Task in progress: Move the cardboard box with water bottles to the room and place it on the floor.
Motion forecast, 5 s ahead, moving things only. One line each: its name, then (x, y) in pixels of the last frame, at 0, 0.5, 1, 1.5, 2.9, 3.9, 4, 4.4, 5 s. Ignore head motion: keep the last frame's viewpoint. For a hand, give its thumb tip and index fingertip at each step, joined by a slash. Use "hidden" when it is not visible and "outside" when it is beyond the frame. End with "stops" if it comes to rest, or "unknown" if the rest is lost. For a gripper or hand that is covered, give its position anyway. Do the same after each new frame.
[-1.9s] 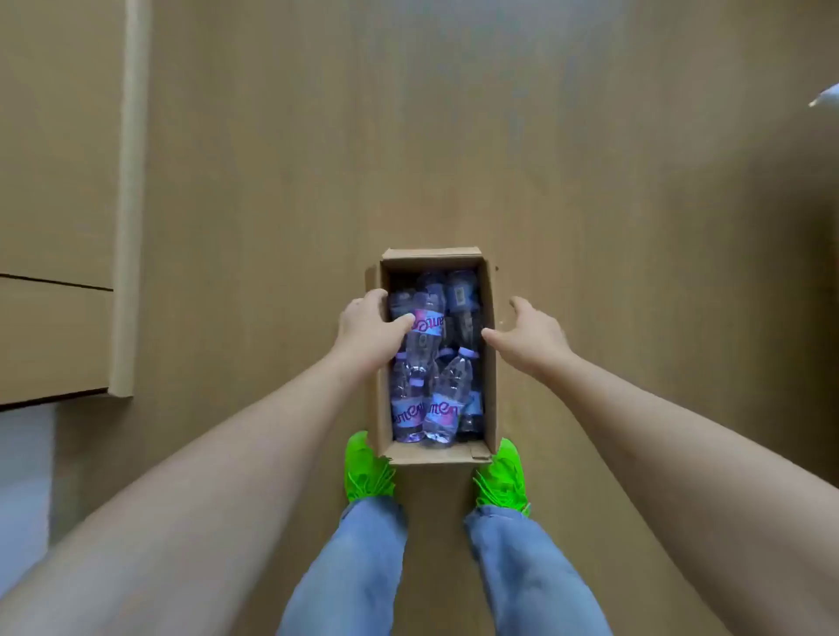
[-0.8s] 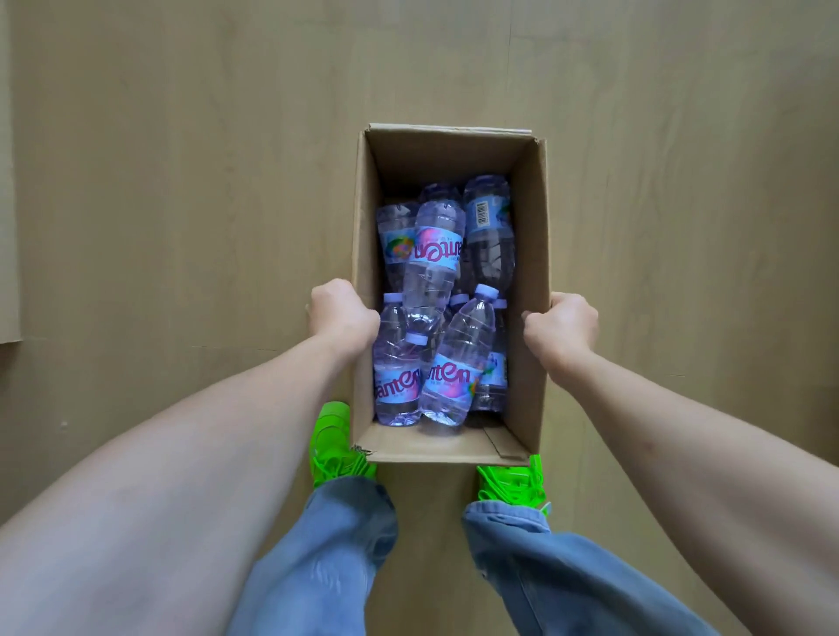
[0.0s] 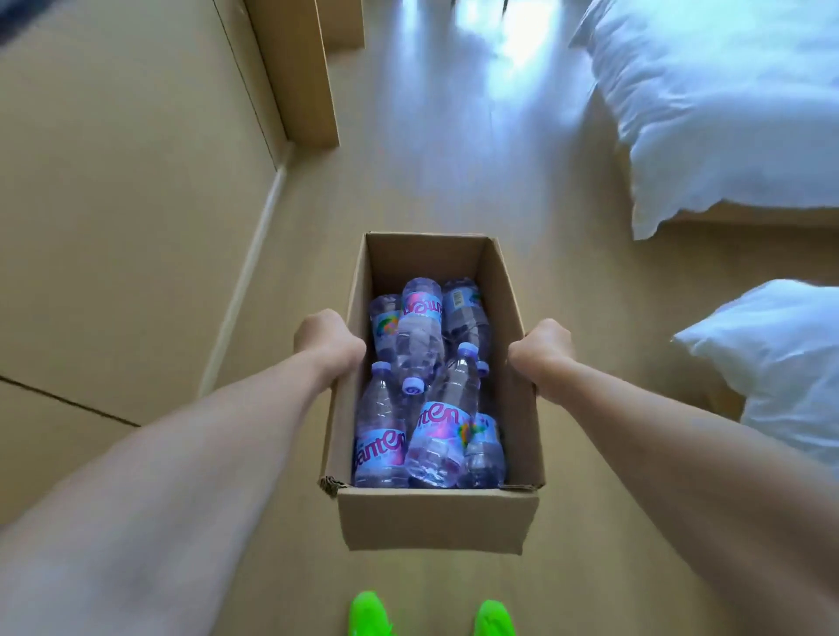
open cardboard box: (433, 387) outside outside outside outside outside outside (398, 0) (395, 30)
left hand: (347, 358)/(344, 355) outside outside outside outside outside outside (383, 11)/(382, 7) (397, 37)/(397, 41)
right hand: (518, 357)/(520, 354) outside outside outside outside outside outside outside (406, 25)/(406, 28)

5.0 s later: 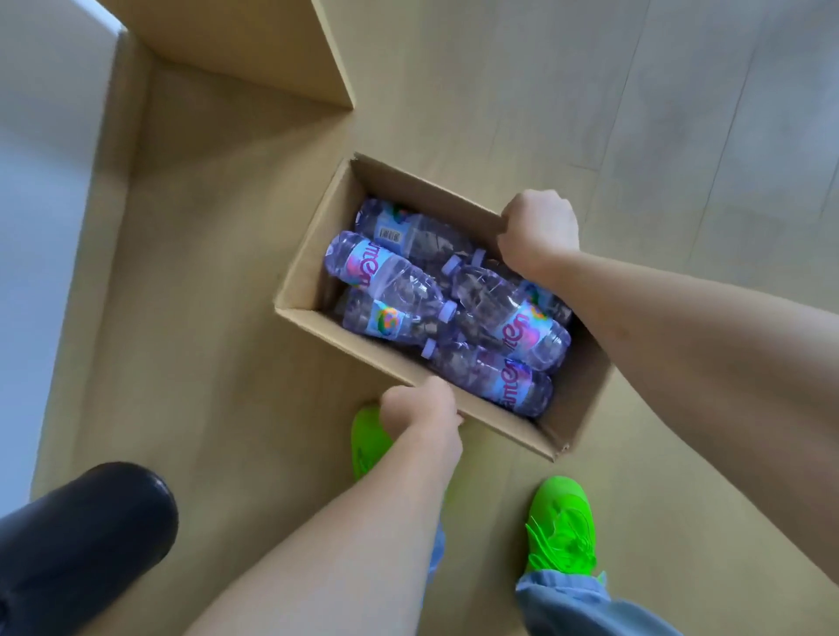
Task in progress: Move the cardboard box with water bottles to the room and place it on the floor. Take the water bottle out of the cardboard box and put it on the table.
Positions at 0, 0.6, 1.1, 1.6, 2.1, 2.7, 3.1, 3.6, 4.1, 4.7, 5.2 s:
open cardboard box: (443, 304) (464, 293) (469, 285) stops
water bottle with purple cap: (387, 275) (387, 275) (387, 275) (389, 287) (390, 288) (454, 170) hidden hidden hidden hidden hidden
water bottle with purple cap: (509, 315) (509, 315) (509, 315) (522, 263) (523, 266) (685, 111) hidden hidden hidden hidden hidden
left hand: (437, 392)/(435, 391) (462, 377)/(448, 400) (411, 302)/(395, 286) (416, 318)/(424, 273) (404, 313)/(425, 279) (464, 222)/(459, 133) unknown
right hand: (517, 232)/(513, 232) (502, 243)/(497, 210) (491, 319)/(509, 279) (495, 316)/(516, 249) (496, 298)/(518, 253) (569, 242)/(639, 184) unknown

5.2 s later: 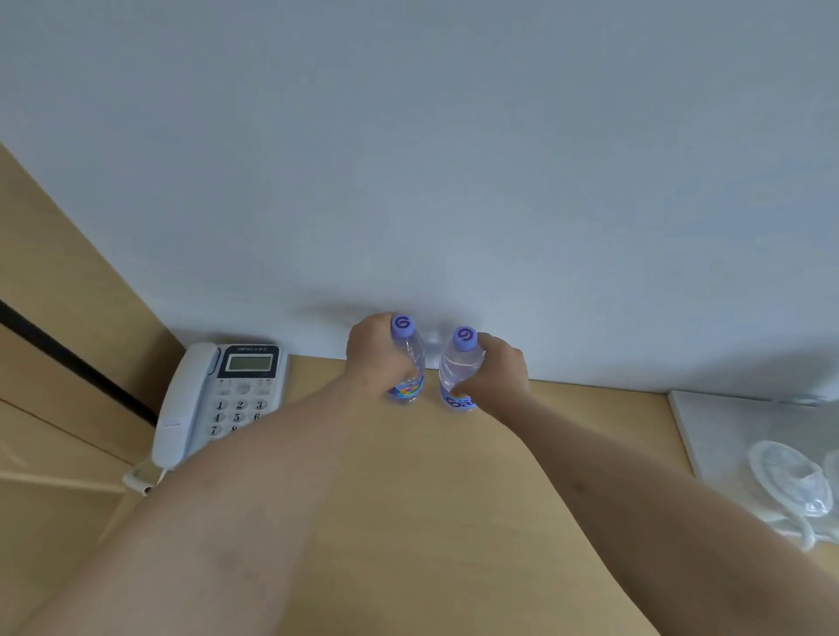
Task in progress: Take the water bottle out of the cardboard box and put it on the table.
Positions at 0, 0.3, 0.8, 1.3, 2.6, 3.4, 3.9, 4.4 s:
water bottle with purple cap: (405, 361) (419, 357) (431, 355) (440, 367) stops
left hand: (409, 366)/(405, 348) (426, 364)/(417, 337) (441, 361)/(415, 328) (459, 348)/(447, 291) outside outside outside outside
right hand: (453, 393)/(463, 358) (461, 384)/(475, 339) (477, 371)/(487, 334) (533, 399)/(557, 338) outside outside outside outside

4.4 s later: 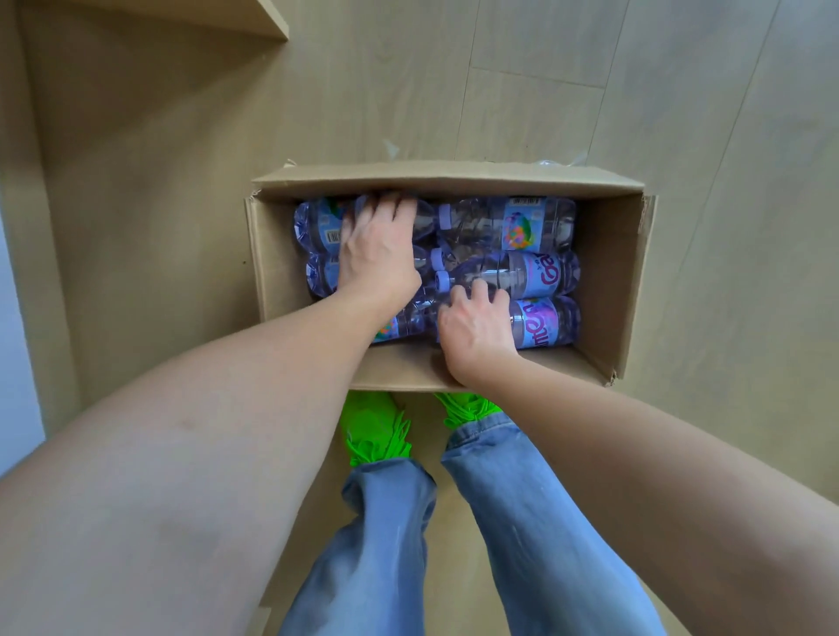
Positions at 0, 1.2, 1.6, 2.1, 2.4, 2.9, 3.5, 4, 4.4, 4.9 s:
water bottle with purple cap: (370, 223) (352, 259) hidden hidden hidden hidden hidden hidden hidden hidden
water bottle with purple cap: (509, 323) (486, 316) hidden hidden hidden hidden hidden hidden hidden hidden
left hand: (403, 262)/(409, 200) (363, 290)/(364, 227) unknown
right hand: (454, 325)/(450, 319) (468, 336)/(478, 300) unknown

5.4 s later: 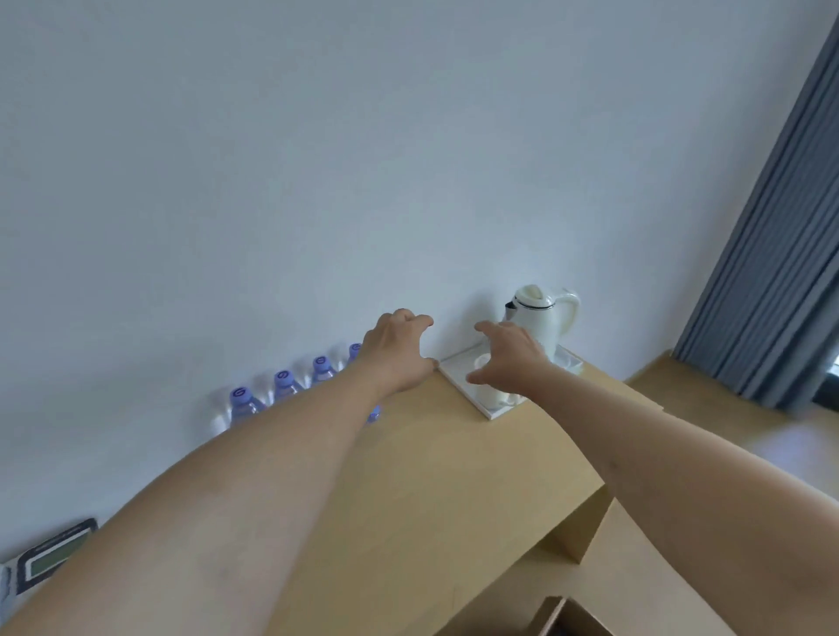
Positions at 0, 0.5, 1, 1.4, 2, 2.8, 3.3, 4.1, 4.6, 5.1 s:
water bottle with purple cap: outside outside outside outside outside outside outside (746, 417) (534, 338) (259, 409)
water bottle with purple cap: outside outside outside outside outside outside outside (821, 456) (623, 355) (372, 398)
left hand: (436, 358)/(429, 317) (662, 381)/(664, 340) (808, 506)/(803, 464) (723, 595)/(715, 566) outside outside outside (761, 441)/(739, 396) (560, 353)/(528, 313) (301, 407)/(260, 372)
right hand: (467, 375)/(477, 324) (693, 413)/(716, 359) (829, 551)/outside outside/(781, 630) outside outside outside (791, 464)/(812, 446) (585, 359)/(623, 327) (355, 404)/(379, 363)

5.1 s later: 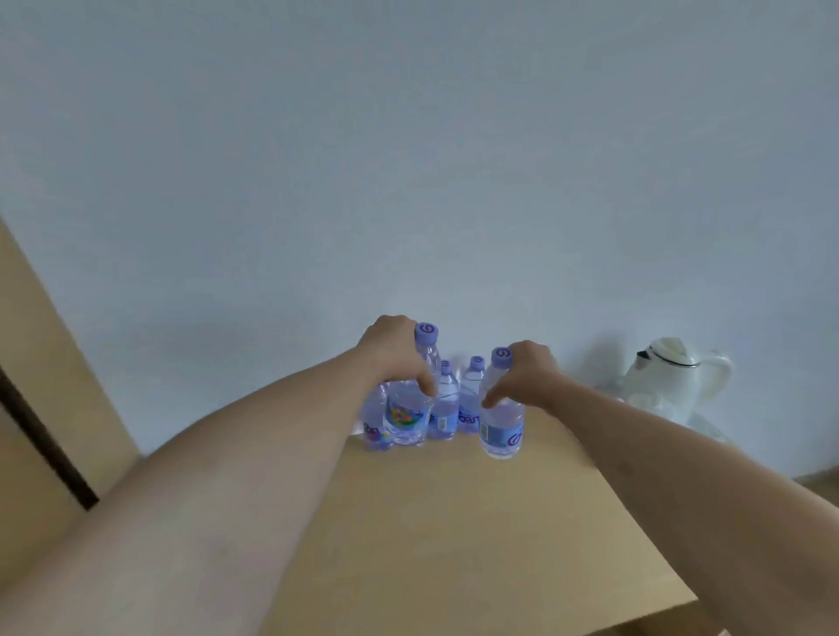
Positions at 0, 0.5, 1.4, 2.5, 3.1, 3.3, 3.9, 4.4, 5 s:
water bottle with purple cap: (412, 387) (379, 415) (389, 424) (408, 437) hidden hidden hidden hidden hidden
water bottle with purple cap: (502, 404) (430, 416) (421, 420) (446, 431) hidden hidden hidden hidden hidden
left hand: (439, 396)/(412, 358) (384, 425)/(374, 410) (402, 421)/(382, 397) (728, 474)/(705, 416) outside outside outside outside outside
right hand: (481, 407)/(509, 376) (424, 433)/(438, 404) (407, 432)/(424, 403) (720, 522)/(765, 449) outside outside outside outside outside

